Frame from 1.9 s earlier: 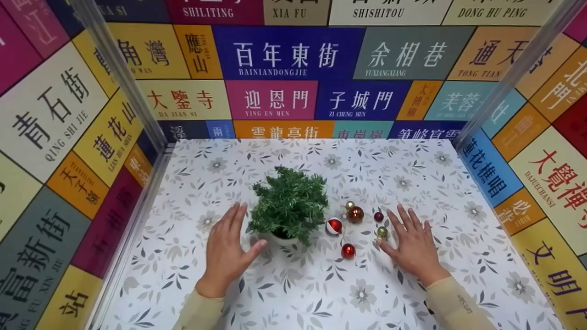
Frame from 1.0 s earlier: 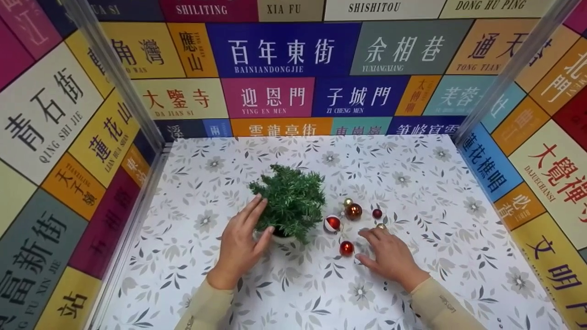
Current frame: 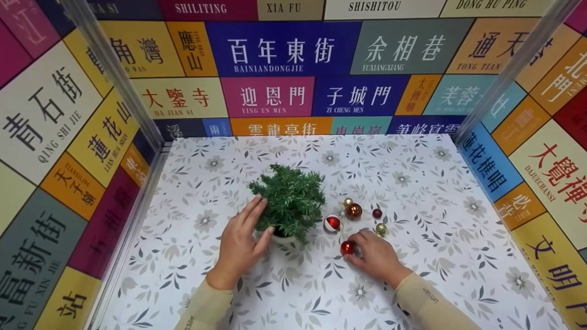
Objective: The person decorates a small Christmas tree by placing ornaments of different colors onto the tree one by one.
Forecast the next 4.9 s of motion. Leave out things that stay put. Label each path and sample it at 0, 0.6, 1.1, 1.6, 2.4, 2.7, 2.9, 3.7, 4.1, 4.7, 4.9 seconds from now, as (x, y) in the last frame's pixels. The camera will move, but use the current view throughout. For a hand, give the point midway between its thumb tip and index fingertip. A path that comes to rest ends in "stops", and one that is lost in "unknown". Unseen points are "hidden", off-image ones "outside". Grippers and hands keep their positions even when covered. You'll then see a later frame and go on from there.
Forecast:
shiny red ball ornament: (348, 247) (349, 246) (344, 242) (333, 240) (320, 237) (317, 237) (316, 236) (317, 236) (315, 237) (309, 246) (309, 246)
left hand: (275, 209) (275, 209) (275, 209) (275, 210) (275, 209) (275, 209) (275, 209) (276, 211) (282, 218) (298, 236) (299, 239)
right hand: (352, 244) (352, 243) (349, 239) (338, 236) (325, 233) (322, 233) (320, 233) (320, 232) (319, 234) (314, 242) (313, 242)

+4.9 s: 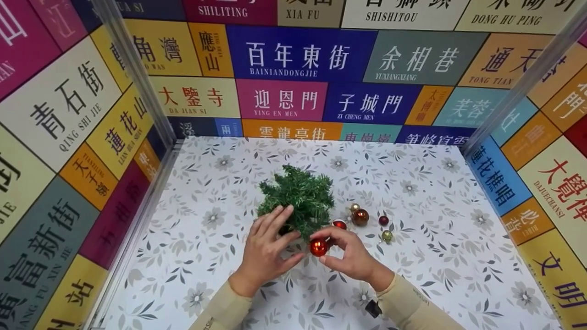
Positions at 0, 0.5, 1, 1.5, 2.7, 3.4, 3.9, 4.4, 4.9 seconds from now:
shiny red ball ornament: (318, 247) (318, 247) (318, 247) (320, 245) hidden (300, 258) (287, 255) (280, 243) (278, 233)
left hand: (307, 240) (306, 239) (307, 239) (298, 238) (300, 237) (297, 238) (287, 236) (278, 227) (277, 221)
right hand: (322, 243) (322, 243) (321, 242) (324, 241) (309, 245) (306, 244) (298, 239) (292, 226) (292, 219)

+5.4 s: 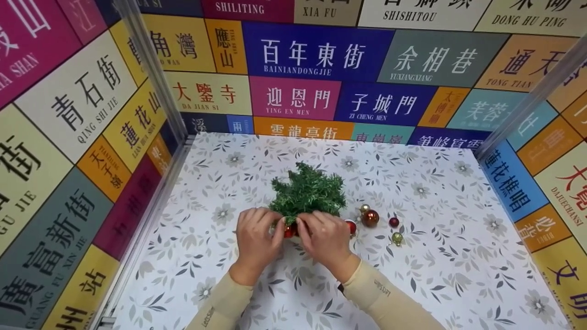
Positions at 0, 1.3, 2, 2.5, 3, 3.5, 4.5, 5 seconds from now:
right hand: (304, 213) (304, 213) (305, 217) (305, 217) (308, 217) (321, 223) (393, 234) (411, 231)

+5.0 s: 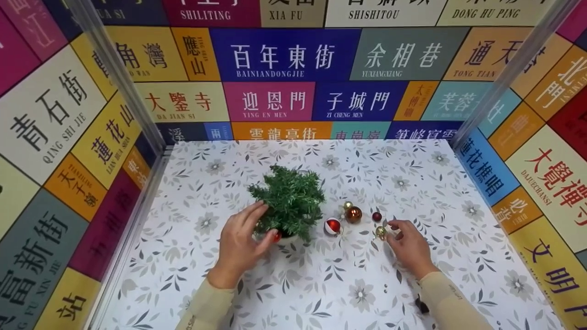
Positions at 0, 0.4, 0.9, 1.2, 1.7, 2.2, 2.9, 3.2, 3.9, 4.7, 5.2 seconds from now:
small gold ball ornament: (382, 232) (381, 232) (381, 231) (380, 231) (380, 232) (380, 231) (380, 232) (380, 232) (380, 231) (377, 229) (353, 229)
right hand: (392, 224) (390, 225) (384, 226) (385, 225) (385, 226) (385, 226) (385, 225) (386, 225) (385, 226) (383, 224) (358, 224)

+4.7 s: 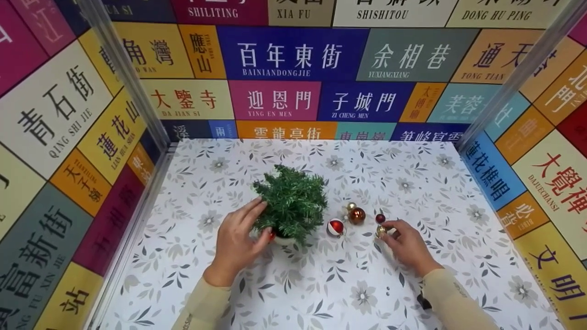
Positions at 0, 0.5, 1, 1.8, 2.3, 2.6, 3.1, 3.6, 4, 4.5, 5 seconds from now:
small gold ball ornament: (381, 231) (357, 231) (332, 233) (319, 233) (314, 235) (312, 237) (310, 238) hidden hidden hidden hidden
left hand: (273, 210) (273, 210) (274, 210) (284, 216) (305, 230) (309, 232) (299, 235) (298, 235) (303, 232) stops
right hand: (386, 226) (361, 226) (338, 228) (326, 230) (321, 232) (320, 234) (317, 233) (310, 239) stops

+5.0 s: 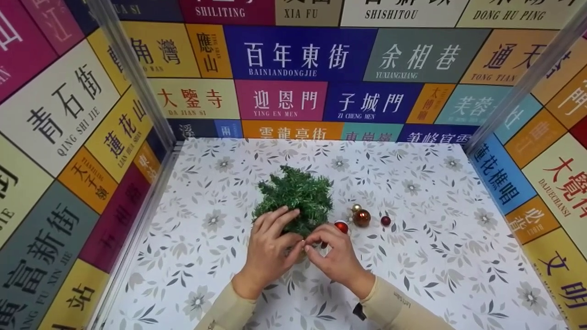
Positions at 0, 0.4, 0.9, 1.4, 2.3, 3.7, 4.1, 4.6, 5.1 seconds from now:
left hand: (308, 234) (305, 234) (302, 226) (303, 223) (303, 227) stops
right hand: (312, 240) (314, 237) (315, 228) (316, 225) (315, 235) stops

